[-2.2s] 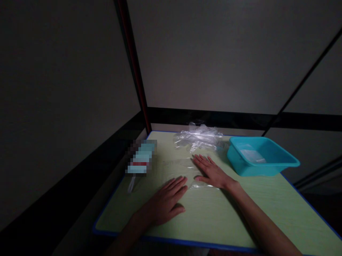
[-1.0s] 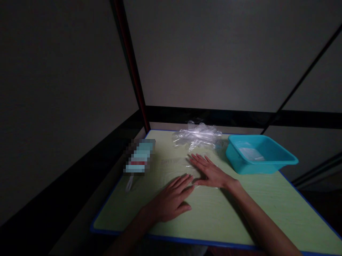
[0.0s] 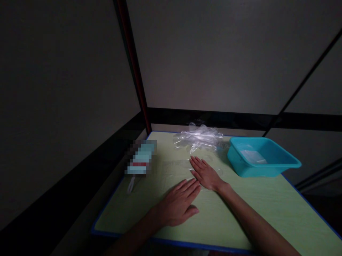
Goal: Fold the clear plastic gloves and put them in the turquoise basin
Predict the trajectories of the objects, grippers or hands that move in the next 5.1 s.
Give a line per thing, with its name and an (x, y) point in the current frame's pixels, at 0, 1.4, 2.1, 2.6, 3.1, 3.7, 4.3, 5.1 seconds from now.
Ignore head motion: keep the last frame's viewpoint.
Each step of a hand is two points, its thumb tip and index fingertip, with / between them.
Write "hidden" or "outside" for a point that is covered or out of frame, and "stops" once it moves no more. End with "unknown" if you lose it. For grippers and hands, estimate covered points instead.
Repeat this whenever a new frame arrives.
clear plastic glove: (189, 175) (192, 183) (197, 188) (200, 188) (199, 184) (198, 189) stops
left hand: (197, 213)/(203, 190) (193, 225)/(198, 202) (185, 181)/(190, 169) (191, 189)/(198, 181) (200, 209)/(211, 205) (187, 193)/(194, 173) (197, 210)/(200, 181) (195, 161)/(212, 176)

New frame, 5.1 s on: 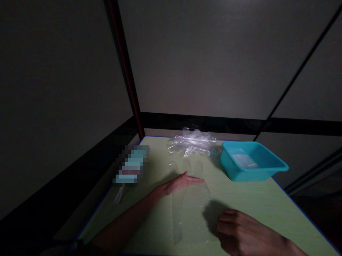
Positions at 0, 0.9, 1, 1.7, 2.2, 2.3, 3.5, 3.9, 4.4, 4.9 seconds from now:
clear plastic glove: (190, 198) (190, 198) (188, 195) (189, 170) (188, 173) (189, 173) (190, 174) stops
left hand: (189, 167)/(205, 182) (192, 175)/(205, 185) (191, 178)/(203, 185) (175, 156)/(189, 165) (181, 164)/(184, 160) (180, 164)/(184, 159) (179, 161)/(184, 158) (180, 161)/(186, 158) (173, 160)/(172, 148) (184, 179)/(187, 167)

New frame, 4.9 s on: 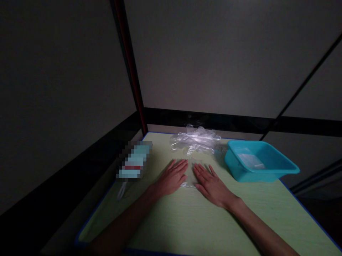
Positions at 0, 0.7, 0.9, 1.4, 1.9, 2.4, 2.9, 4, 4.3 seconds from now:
left hand: (186, 177)/(190, 165) (189, 189)/(190, 168) (196, 200)/(199, 178) (171, 198)/(176, 178) (186, 201)/(191, 183) (185, 200)/(191, 184) (184, 200)/(190, 184) (182, 198)/(189, 184) (181, 197)/(188, 184)
right hand: (197, 185)/(192, 169) (199, 197)/(197, 172) (198, 205)/(195, 179) (211, 202)/(205, 179) (210, 187)/(210, 193) (219, 182)/(218, 184) (212, 179)/(211, 176) (212, 191)/(211, 193) (211, 189)/(211, 192)

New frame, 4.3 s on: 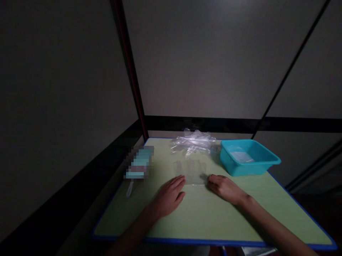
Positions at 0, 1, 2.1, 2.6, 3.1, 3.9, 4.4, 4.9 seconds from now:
clear plastic glove: (192, 173) (191, 172) (189, 184) (191, 181) (187, 180) (187, 176) stops
left hand: (183, 194)/(188, 181) (179, 182)/(184, 181) (180, 166)/(178, 170) (191, 159)/(193, 156) (167, 166)/(169, 164) (184, 190)/(184, 192) (190, 181)/(189, 171) (195, 182)/(187, 165)
right hand: (209, 184)/(209, 188) (209, 179)/(207, 181) (202, 171)/(206, 174) (208, 183)/(211, 185) (189, 174)/(186, 164) (190, 173)/(189, 162) (190, 176)/(190, 163) (190, 176)/(189, 164)

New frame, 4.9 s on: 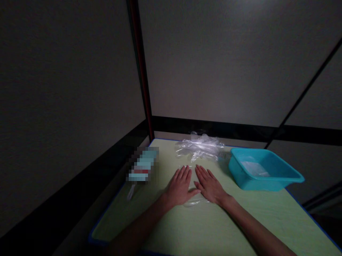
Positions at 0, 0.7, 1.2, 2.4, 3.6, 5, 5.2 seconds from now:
clear plastic glove: (193, 184) (194, 186) (194, 186) (191, 174) (195, 171) (191, 173) (193, 174)
left hand: (200, 191)/(192, 171) (179, 172)/(188, 175) (181, 174)/(189, 181) (178, 170)/(180, 177) (193, 171)/(196, 167) (187, 178)/(180, 163) (184, 188)/(181, 167)
right hand: (195, 184)/(195, 170) (219, 203)/(213, 199) (218, 203)/(210, 201) (204, 174)/(207, 179) (197, 177)/(194, 165) (204, 175)/(202, 165) (206, 169)/(199, 163)

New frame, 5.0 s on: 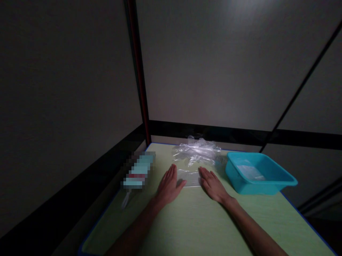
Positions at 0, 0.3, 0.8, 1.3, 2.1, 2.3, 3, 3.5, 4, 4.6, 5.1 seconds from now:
clear plastic glove: (189, 178) (190, 178) (189, 181) (187, 190) (186, 190) (186, 187) (186, 180) (182, 180) (184, 180) (183, 181) (186, 181)
left hand: (185, 183)/(177, 167) (182, 193)/(178, 171) (177, 188)/(174, 171) (171, 181)/(169, 170) (180, 195)/(186, 198) (180, 195)/(186, 196) (181, 177)/(180, 177) (180, 176)/(179, 174) (186, 186)/(186, 174) (184, 193)/(184, 177) (183, 195)/(184, 178)
right hand: (202, 179)/(199, 169) (203, 173)/(196, 167) (201, 175)/(196, 171) (204, 207)/(196, 197) (198, 202)/(192, 201) (199, 197)/(195, 199) (195, 169)/(192, 169) (181, 193)/(181, 176) (182, 192)/(181, 175) (182, 195)/(182, 176) (191, 188)/(187, 188)

